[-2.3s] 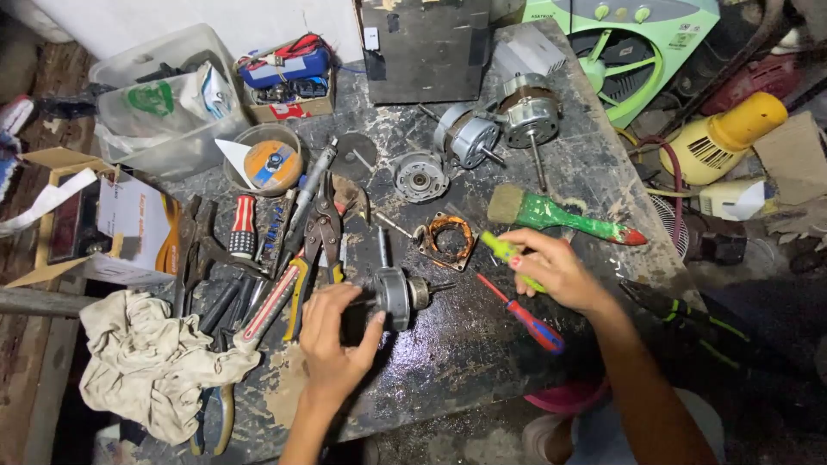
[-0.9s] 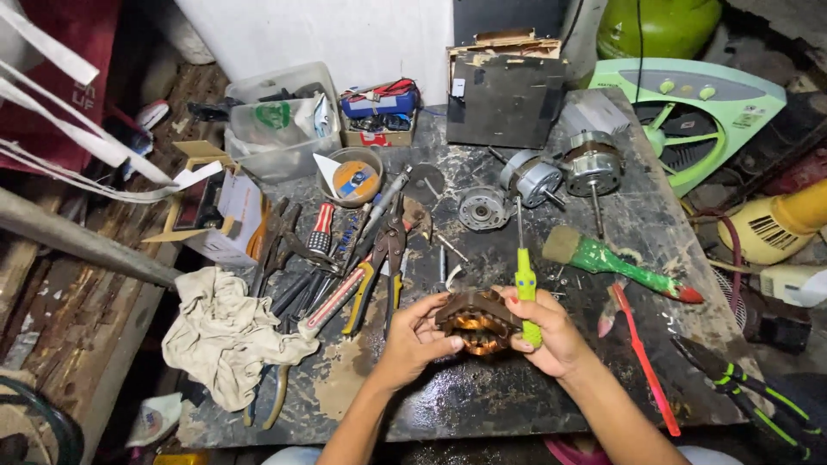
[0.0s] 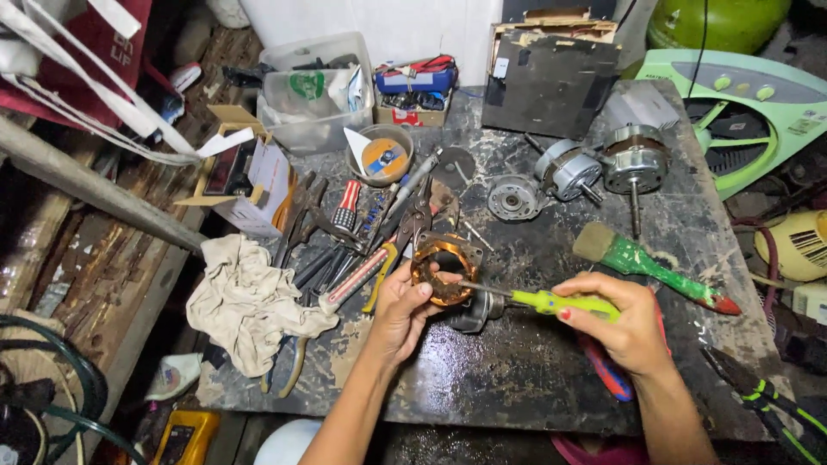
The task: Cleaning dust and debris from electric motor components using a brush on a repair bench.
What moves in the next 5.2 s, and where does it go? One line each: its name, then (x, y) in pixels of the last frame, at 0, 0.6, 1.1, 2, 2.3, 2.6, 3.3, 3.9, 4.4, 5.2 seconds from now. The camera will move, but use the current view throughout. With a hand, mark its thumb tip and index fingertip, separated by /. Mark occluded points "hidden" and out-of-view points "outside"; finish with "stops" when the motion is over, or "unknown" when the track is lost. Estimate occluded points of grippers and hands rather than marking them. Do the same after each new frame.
copper-wound motor stator: (443, 270) (454, 271) (451, 271) (458, 285) (460, 285) (461, 284) (452, 270) (453, 275) (438, 272) (453, 276)
lime-green screwdriver: (543, 302) (538, 295) (558, 300) (556, 290) (585, 288) (595, 292) (590, 255) (528, 291) stops
left hand: (433, 286)/(437, 263) (463, 305)/(436, 264) (463, 304)/(434, 266) (449, 295)/(449, 291) (453, 297)/(450, 292) (453, 299)/(450, 292) (465, 304)/(433, 269) (440, 280)/(442, 274) (423, 276)/(438, 258) (438, 275)/(452, 275)
right hand: (562, 314)/(560, 294) (559, 301)/(553, 284) (576, 304)/(566, 288) (584, 310)/(577, 281) (619, 297)/(618, 256) (613, 292)/(621, 266) (617, 259)/(625, 251) (553, 290)/(559, 288) (678, 298)/(679, 273) (673, 279)/(685, 254)

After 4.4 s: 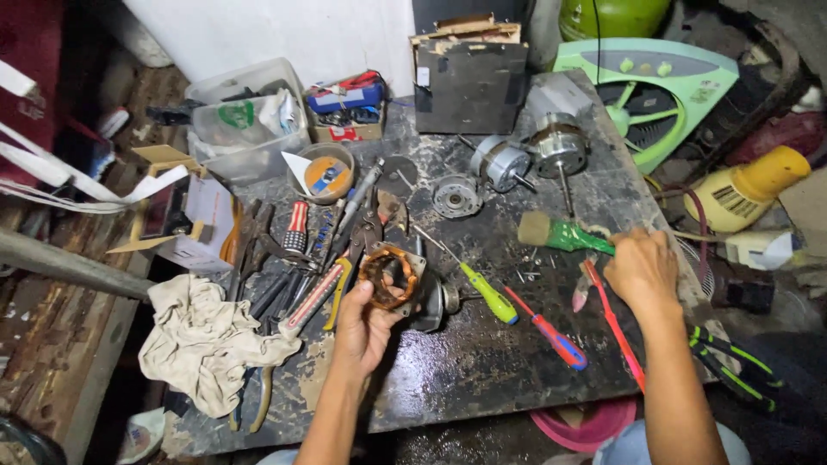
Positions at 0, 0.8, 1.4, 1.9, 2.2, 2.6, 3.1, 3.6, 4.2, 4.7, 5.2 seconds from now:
copper-wound motor stator: (390, 278) (405, 280) (410, 286) (419, 290) (416, 291) (415, 288) (410, 278) (409, 284) stops
green paintbrush with red tip: (581, 239) (572, 244) (578, 237) (495, 305) hidden hidden hidden (451, 355) (448, 342) hidden hidden
left hand: (374, 284)/(389, 265) (389, 281)/(403, 279) (389, 289)/(399, 269) (419, 308)/(407, 282) (418, 310)/(408, 277) (395, 288)/(411, 276) (393, 286)/(395, 280) (390, 287)/(399, 262) (388, 282)/(409, 273) (389, 283)/(411, 270) (413, 307)/(413, 290)
right hand: (616, 265)/(614, 243) (606, 249)/(612, 224) (575, 230)/(580, 217) (535, 284)/(536, 274) (530, 299)/(524, 292) (533, 312)/(530, 298) (505, 345)/(498, 339) (538, 299)/(538, 299) (538, 301)/(538, 295) (529, 303)/(526, 300) (528, 321)/(532, 311)

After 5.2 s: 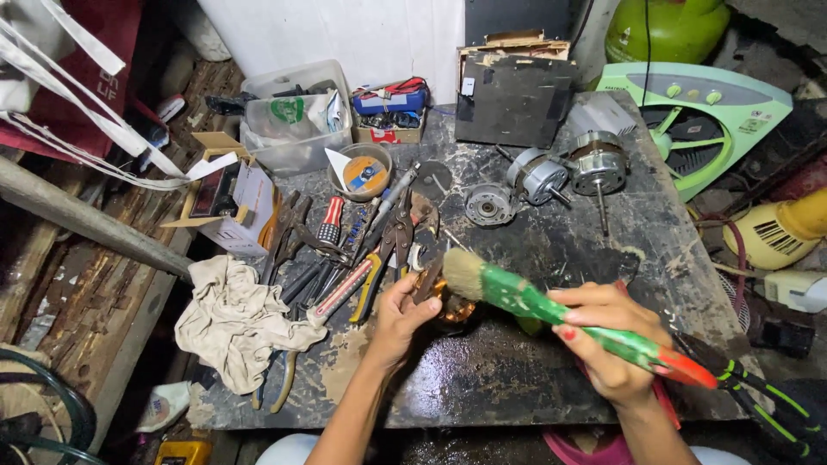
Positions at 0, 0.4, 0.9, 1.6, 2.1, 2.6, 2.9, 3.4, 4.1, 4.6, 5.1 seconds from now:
copper-wound motor stator: (443, 287) (442, 290) (440, 298) (440, 291) (446, 293) (446, 294) (447, 296) (455, 301) (450, 297) (451, 297) (444, 294)
green paintbrush with red tip: (572, 318) (585, 296) (578, 315) (593, 301) (578, 301) (579, 294) (571, 308) (569, 309) (540, 326) (567, 322) (573, 317)
left hand: (442, 306)/(442, 290) (454, 311)/(447, 292) (459, 317)/(447, 292) (458, 312)/(436, 301) (458, 315)/(444, 309) (466, 323)/(432, 273) (468, 315)/(428, 281) (468, 319)/(433, 290) (467, 314)/(425, 277) (466, 312)/(427, 278) (464, 321)/(420, 260)
right hand: (561, 330)/(565, 321) (580, 305)/(582, 292) (566, 329)/(565, 315) (584, 305)/(585, 293) (568, 305)/(564, 296) (562, 292)/(564, 289) (553, 307)/(552, 300) (563, 316)/(556, 305) (528, 325)/(526, 323) (550, 316)/(550, 314) (558, 315)/(554, 311)

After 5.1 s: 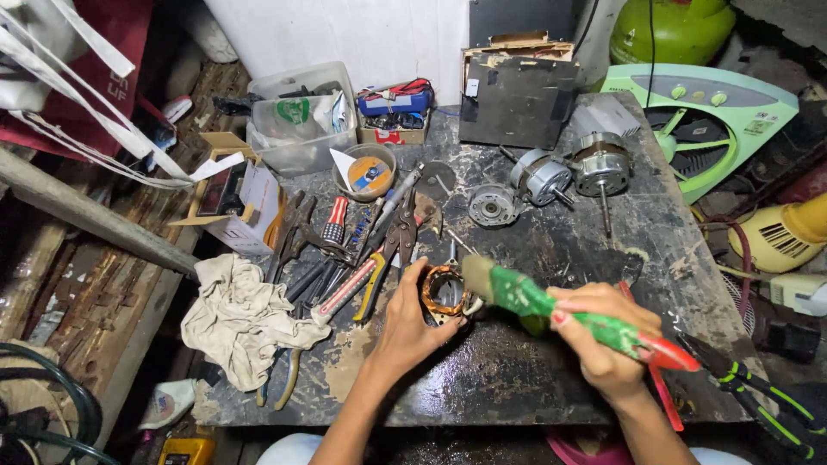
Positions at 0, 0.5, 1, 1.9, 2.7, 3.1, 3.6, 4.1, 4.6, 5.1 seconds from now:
copper-wound motor stator: (447, 292) (443, 286) (443, 291) (440, 294) (428, 270) (426, 270) (436, 271) (426, 284) (427, 293) (443, 298)
green paintbrush with red tip: (575, 314) (580, 317) (598, 297) (601, 312) (572, 298) (549, 333) (525, 359) (581, 319) (574, 320) (582, 317)
left hand: (466, 318)/(423, 258) (449, 310)/(406, 254) (433, 308)/(419, 262) (418, 294)/(436, 268) (412, 282)/(433, 268) (416, 289)/(428, 265) (416, 286)/(417, 292) (387, 274)/(434, 268) (395, 282)/(434, 278) (408, 291)/(444, 270)
right hand: (560, 313)/(556, 308) (571, 315)/(569, 308) (608, 308)/(610, 297) (599, 316)/(601, 307) (567, 306)/(569, 297) (545, 347)/(550, 338) (514, 370)/(516, 362) (570, 327)/(571, 320) (571, 332)/(566, 319) (578, 326)/(579, 322)

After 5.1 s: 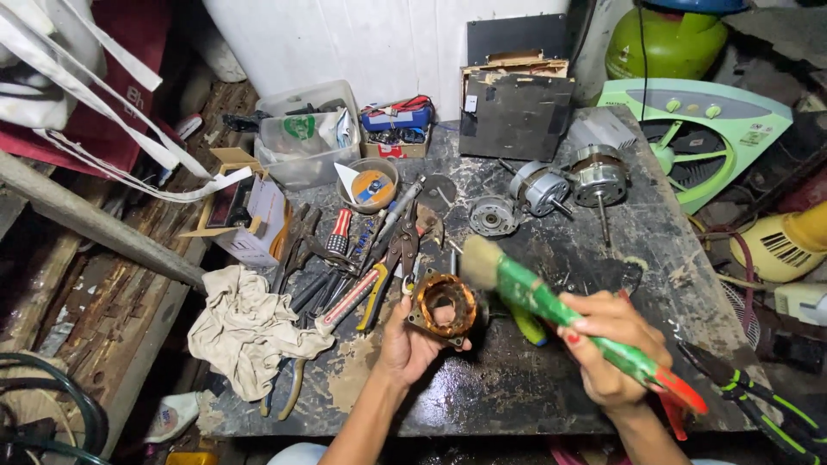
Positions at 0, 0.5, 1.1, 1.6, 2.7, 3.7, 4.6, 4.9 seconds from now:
copper-wound motor stator: (443, 307) (445, 308) (447, 317) (458, 317) (453, 302) stops
green paintbrush with red tip: (578, 323) (581, 323) (594, 323) (597, 311) (561, 336) (585, 310) (585, 316) (581, 322)
left hand: (409, 300)/(444, 280) (414, 303)/(445, 280) (456, 351)/(452, 274) (469, 352)/(441, 273) (470, 328)/(430, 276) stops
right hand: (574, 332)/(575, 328) (577, 331)/(573, 323) (592, 338)/(594, 327) (595, 319)/(597, 306) (548, 338)/(542, 326) (574, 310)/(574, 303) (574, 318)/(569, 310) (562, 322)/(562, 316)

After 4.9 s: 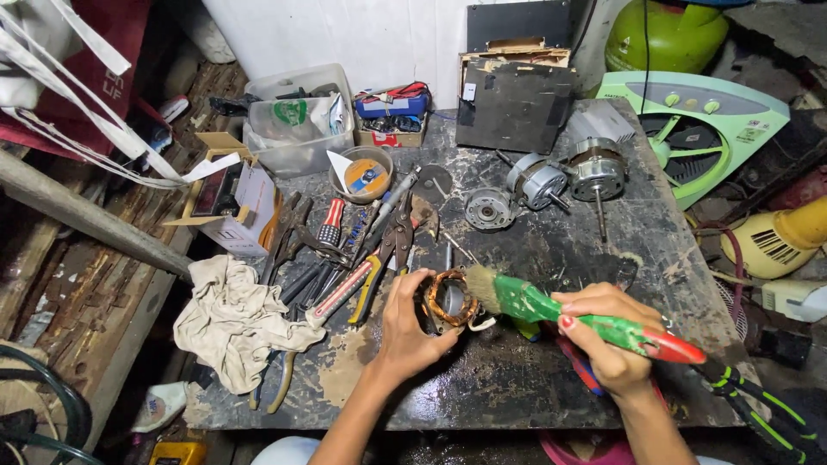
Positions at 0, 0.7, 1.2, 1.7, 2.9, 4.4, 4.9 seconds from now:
copper-wound motor stator: (451, 300) (442, 296) (440, 296) (440, 303) (448, 302) (452, 301) (432, 291)
green paintbrush with red tip: (581, 319) (574, 305) (571, 306) (586, 303) (591, 303) (585, 334) (568, 365)
left hand: (461, 322)/(426, 274) (462, 338)/(425, 254) (461, 317)/(422, 255) (465, 330)/(418, 260) (453, 334)/(416, 260) (465, 330)/(421, 270) (449, 317)/(402, 265)
right hand: (563, 318)/(563, 312) (566, 306)/(562, 299) (561, 307)/(559, 301) (592, 306)/(591, 297) (594, 311)/(596, 301) (579, 330)/(583, 322) (552, 366)/(554, 355)

